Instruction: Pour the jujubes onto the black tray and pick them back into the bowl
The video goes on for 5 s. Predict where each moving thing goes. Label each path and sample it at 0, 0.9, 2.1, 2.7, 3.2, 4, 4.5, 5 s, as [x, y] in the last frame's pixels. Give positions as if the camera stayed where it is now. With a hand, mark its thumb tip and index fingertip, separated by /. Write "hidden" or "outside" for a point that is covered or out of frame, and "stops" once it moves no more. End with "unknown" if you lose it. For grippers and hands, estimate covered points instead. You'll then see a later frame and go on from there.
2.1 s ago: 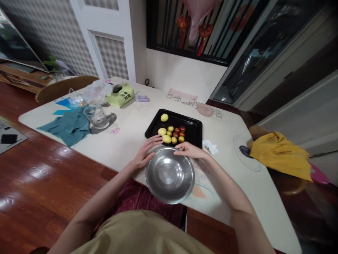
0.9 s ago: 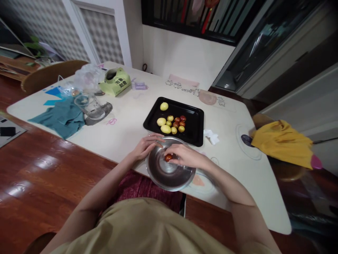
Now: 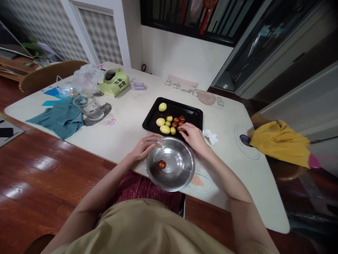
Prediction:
yellow-green jujube: [181, 129] [183, 129] [163, 158] stops
red jujube: [181, 123] [181, 123] [181, 123] [182, 128] [182, 131] [171, 155] stops
right hand: [180, 132]/[176, 132] [182, 133]/[178, 127] [180, 135]/[174, 131] [185, 131]/[180, 126] [181, 135]/[180, 130] [172, 158]/[168, 156] [173, 143]/[169, 138] [182, 130]/[175, 121]

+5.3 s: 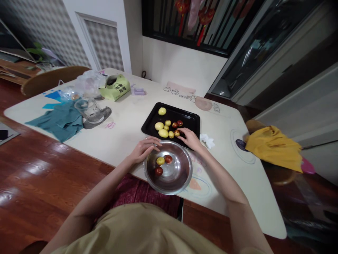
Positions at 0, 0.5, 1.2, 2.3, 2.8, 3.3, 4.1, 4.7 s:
mottled red-yellow jujube: [177, 133] [179, 133] [170, 172] stops
mottled red-yellow jujube: [180, 123] [180, 123] [180, 123] [180, 125] [180, 139] [174, 164] stops
red jujube: [174, 125] [174, 125] [174, 125] [174, 125] [174, 125] [174, 125] [178, 127] [186, 135]
left hand: [153, 147]/[160, 152] [153, 147]/[160, 152] [153, 147]/[160, 152] [153, 147]/[159, 152] [153, 147]/[160, 152] [153, 147]/[159, 152] [174, 131]/[177, 127] [183, 140]/[185, 134]
right hand: [177, 137]/[175, 130] [178, 137]/[175, 131] [173, 171]/[165, 174] [179, 131]/[176, 125] [178, 144]/[175, 138] [175, 168]/[169, 165] [190, 155]/[183, 152] [188, 155]/[182, 150]

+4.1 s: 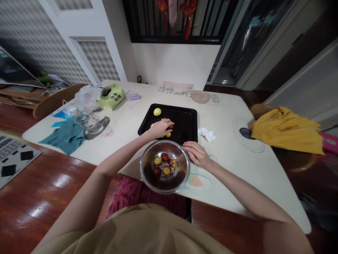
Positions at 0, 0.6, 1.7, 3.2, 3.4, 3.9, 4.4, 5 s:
red jujube: [172, 126] [177, 132] [175, 170] stops
yellow-green jujube: [163, 123] [163, 123] [163, 123] [159, 163] stops
left hand: [171, 130]/[174, 126] [178, 137]/[179, 131] [168, 143]/[171, 143] [158, 168]/[161, 160] [159, 166]/[163, 160] [157, 147]/[160, 145] [161, 127]/[164, 126] [165, 128]/[167, 124]

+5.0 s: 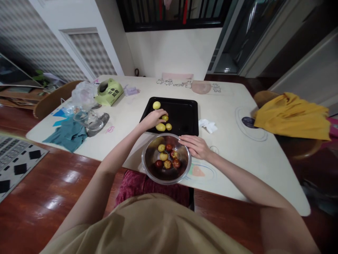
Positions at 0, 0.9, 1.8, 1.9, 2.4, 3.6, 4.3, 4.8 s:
large yellow lemon: [161, 127] [161, 127] [161, 127] [161, 127] [161, 127] [161, 127] [161, 127] [167, 124]
yellow-green jujube: [165, 118] [169, 157] [164, 154] stops
yellow-green jujube: [168, 127] [168, 127] [168, 127] [168, 127] [170, 126] [173, 144] stops
left hand: [165, 121]/[167, 118] [169, 161]/[174, 156] [171, 188]/[179, 175] [175, 190]/[183, 178] [165, 178]/[173, 163] [149, 155]/[161, 148] stops
right hand: [188, 149]/[178, 142] [188, 147]/[178, 142] [182, 133]/[174, 130] [177, 129]/[171, 124] [168, 128]/[167, 126] [176, 145]/[172, 148] [167, 125]/[160, 123] [169, 121]/[164, 122]

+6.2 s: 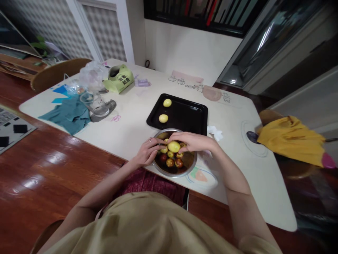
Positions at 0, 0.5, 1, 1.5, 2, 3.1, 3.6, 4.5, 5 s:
large yellow lemon: [163, 119] [163, 119] [166, 120] [174, 122] [173, 155] [168, 156] stops
large yellow lemon: [167, 103] [167, 103] [167, 103] [167, 103] [167, 103] [167, 103] [167, 103] [183, 123] [182, 155]
right hand: [177, 153]/[166, 145] [168, 120]/[161, 112] [167, 124]/[163, 119] [176, 128]/[172, 121] [176, 159]/[168, 154] [173, 156]/[167, 146] [172, 113]/[167, 104] [181, 127]/[180, 120] [182, 162]/[178, 153]

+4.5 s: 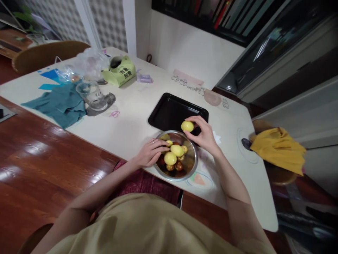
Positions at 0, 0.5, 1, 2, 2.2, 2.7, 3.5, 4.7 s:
steel bowl: [175, 155] [175, 156] [174, 156] [175, 156] [175, 155] [174, 155] [175, 155] [181, 113]
large yellow lemon: [187, 126] [184, 159] [182, 159] stops
left hand: [160, 154]/[170, 150] [160, 154]/[170, 150] [163, 156]/[171, 152] [161, 156]/[171, 151] [161, 155]/[170, 150] [158, 143]/[166, 140] [161, 150]/[169, 144] [161, 145]/[162, 128]
right hand: [185, 130]/[184, 122] [184, 165]/[180, 157] [179, 167]/[178, 156] [187, 157]/[186, 149] [194, 143]/[191, 143] [193, 142]/[191, 146] [187, 146]/[187, 147] [196, 113]/[192, 113]

